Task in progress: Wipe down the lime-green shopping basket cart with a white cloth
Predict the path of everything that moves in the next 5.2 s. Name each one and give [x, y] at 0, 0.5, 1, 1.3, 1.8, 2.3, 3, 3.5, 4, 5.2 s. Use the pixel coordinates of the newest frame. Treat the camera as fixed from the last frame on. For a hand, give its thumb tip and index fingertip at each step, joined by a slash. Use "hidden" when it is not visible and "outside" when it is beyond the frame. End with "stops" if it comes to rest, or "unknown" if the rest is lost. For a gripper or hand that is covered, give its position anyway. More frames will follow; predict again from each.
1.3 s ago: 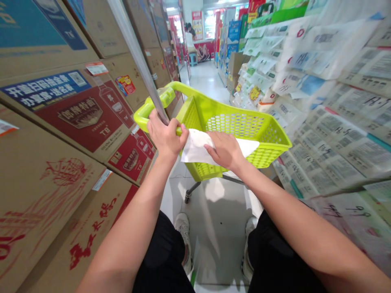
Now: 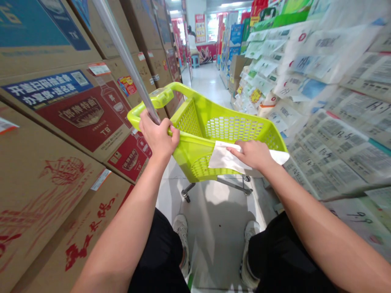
lime-green shopping cart: [210, 135] [215, 136] [210, 135] [214, 136] [210, 136] [211, 135] [199, 131] [201, 132] [202, 134] [207, 132]
white cloth: [241, 159] [216, 154] [245, 157] [235, 156] [216, 154] [248, 156] [226, 146] [236, 148] [212, 148] [221, 148]
left hand: [174, 129]/[172, 128] [182, 131]/[180, 131] [177, 128]/[174, 127] [184, 130]/[181, 130] [178, 131]/[175, 130] [182, 129]/[179, 129] [177, 125]/[172, 126] [177, 129]/[173, 128] [182, 131]/[179, 129] [178, 128]/[176, 128]
right hand: [229, 149]/[237, 148] [202, 144]/[209, 141] [242, 138]/[246, 145] [224, 138]/[230, 145] [213, 136]/[217, 146] [246, 135]/[248, 142] [221, 131]/[227, 138] [235, 131]/[241, 136] [205, 131]/[209, 139] [211, 134]/[214, 141]

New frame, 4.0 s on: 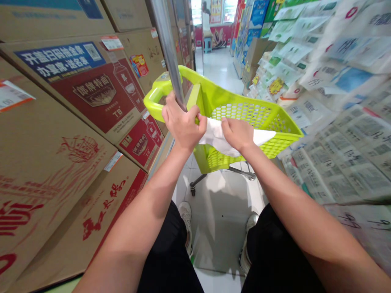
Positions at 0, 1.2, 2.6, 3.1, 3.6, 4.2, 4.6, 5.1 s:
white cloth: [229, 138] [238, 140] [243, 140] [229, 141] [230, 142] [255, 145] [241, 142] [240, 139]
left hand: [200, 117]/[197, 115] [197, 113]/[194, 113] [191, 114]/[189, 113] [188, 114]/[185, 113] [190, 117]/[189, 117] [187, 116]/[185, 114] [195, 117]/[193, 116] [195, 112]/[194, 109]
right hand: [225, 119]/[226, 129] [231, 123]/[231, 131] [229, 130]/[232, 132] [236, 124]/[240, 136] [225, 117]/[231, 132] [241, 125]/[247, 135] [227, 124]/[230, 131] [226, 120]/[236, 132]

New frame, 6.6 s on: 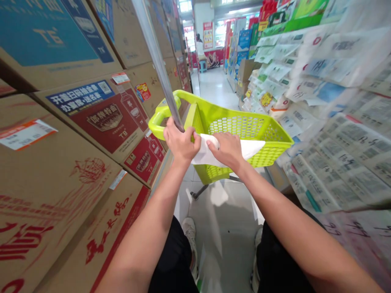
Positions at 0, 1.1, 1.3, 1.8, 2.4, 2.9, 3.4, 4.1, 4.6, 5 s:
lime-green shopping cart: [220, 137] [214, 137] [208, 135] [213, 138] [213, 137] [218, 137] [219, 135] [214, 135] [216, 135] [210, 137]
white cloth: [221, 151] [226, 152] [245, 152] [214, 153] [244, 151] [231, 150] [227, 147] [250, 151] [231, 150] [249, 152]
left hand: [195, 135]/[193, 132] [187, 130]/[182, 131] [181, 127]/[176, 131] [184, 136]/[182, 136] [189, 133]/[186, 130] [192, 134]/[189, 128] [196, 134]/[195, 126] [185, 130]/[187, 125] [182, 131]/[185, 125] [183, 132]/[183, 124]
right hand: [209, 142]/[213, 141] [216, 139]/[224, 145] [239, 138]/[245, 145] [192, 145]/[199, 144] [232, 136]/[237, 144] [226, 135]/[231, 144] [218, 136]/[219, 142] [242, 136]/[245, 142] [224, 136]/[228, 144] [239, 136]/[242, 143]

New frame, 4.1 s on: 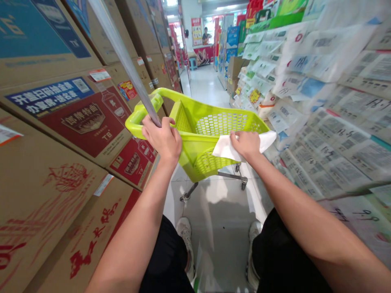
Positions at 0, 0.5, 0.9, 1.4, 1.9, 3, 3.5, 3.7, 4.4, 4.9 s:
lime-green shopping cart: [202, 133] [204, 134] [198, 135] [202, 136] [205, 138] [211, 137] [206, 136] [210, 137] [204, 136] [208, 136]
white cloth: [239, 147] [220, 148] [238, 149] [224, 150] [227, 152] [220, 150] [238, 152] [217, 151] [242, 154] [225, 152]
left hand: [172, 129]/[173, 124] [168, 130]/[171, 124] [169, 132]/[168, 123] [163, 133]/[164, 123] [172, 134]/[174, 126] [176, 131]/[181, 126] [170, 127]/[174, 126] [178, 131]/[182, 129] [169, 127]/[173, 127] [170, 125]/[172, 130]
right hand: [231, 133]/[235, 139] [212, 134]/[217, 142] [228, 134]/[232, 140] [215, 135]/[221, 144] [217, 139]/[219, 145] [207, 142]/[216, 145] [221, 145]/[233, 146] [200, 142]/[212, 144] [228, 146]/[238, 146] [211, 145]/[223, 147]

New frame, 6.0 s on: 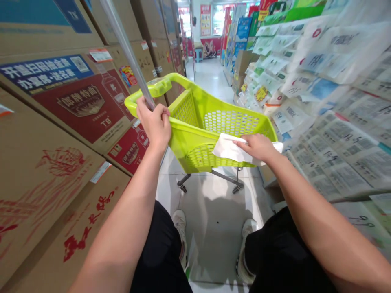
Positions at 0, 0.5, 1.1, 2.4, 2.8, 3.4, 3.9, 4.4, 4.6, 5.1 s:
lime-green shopping cart: [204, 127] [215, 131] [212, 130] [206, 130] [201, 127] [215, 131] [216, 130] [213, 130] [208, 130] [214, 132]
white cloth: [242, 150] [220, 145] [246, 150] [206, 144] [232, 147] [213, 147] [242, 148] [236, 147] [248, 152] [220, 147]
left hand: [167, 110]/[169, 116] [189, 125]/[194, 128] [179, 115]/[183, 119] [168, 113]/[172, 119] [166, 109]/[169, 116] [177, 115]/[176, 121] [186, 119]/[187, 120] [185, 116]/[188, 119] [177, 113]/[181, 118] [186, 116]/[189, 122]
right hand: [234, 142]/[242, 145] [201, 137]/[209, 138] [232, 136]/[236, 141] [192, 131]/[203, 136] [223, 133]/[230, 141] [201, 135]/[210, 143] [233, 133]/[238, 141] [230, 131]/[236, 142] [244, 135]/[251, 145] [209, 130]/[216, 140]

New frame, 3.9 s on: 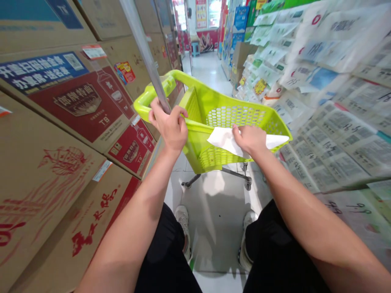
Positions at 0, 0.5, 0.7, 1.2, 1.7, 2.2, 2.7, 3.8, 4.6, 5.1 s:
lime-green shopping cart: [214, 125] [212, 125] [206, 125] [212, 126] [208, 126] [216, 127] [216, 126] [212, 124] [208, 125] [215, 126]
white cloth: [241, 142] [235, 141] [247, 146] [219, 142] [247, 148] [225, 143] [239, 140] [224, 138] [248, 143] [228, 143]
left hand: [183, 114]/[184, 116] [182, 111]/[185, 115] [174, 108]/[179, 114] [183, 111]/[187, 118] [176, 109]/[179, 114] [188, 118]/[192, 120] [194, 115]/[198, 118] [184, 114]/[186, 119] [178, 111]/[179, 111] [189, 117]/[194, 119]
right hand: [232, 127]/[237, 135] [229, 125]/[235, 136] [243, 129]/[250, 139] [208, 125]/[215, 135] [242, 130]/[248, 139] [219, 126]/[225, 136] [231, 124]/[234, 132] [220, 124]/[214, 123] [232, 131]/[243, 139] [211, 127]/[216, 135]

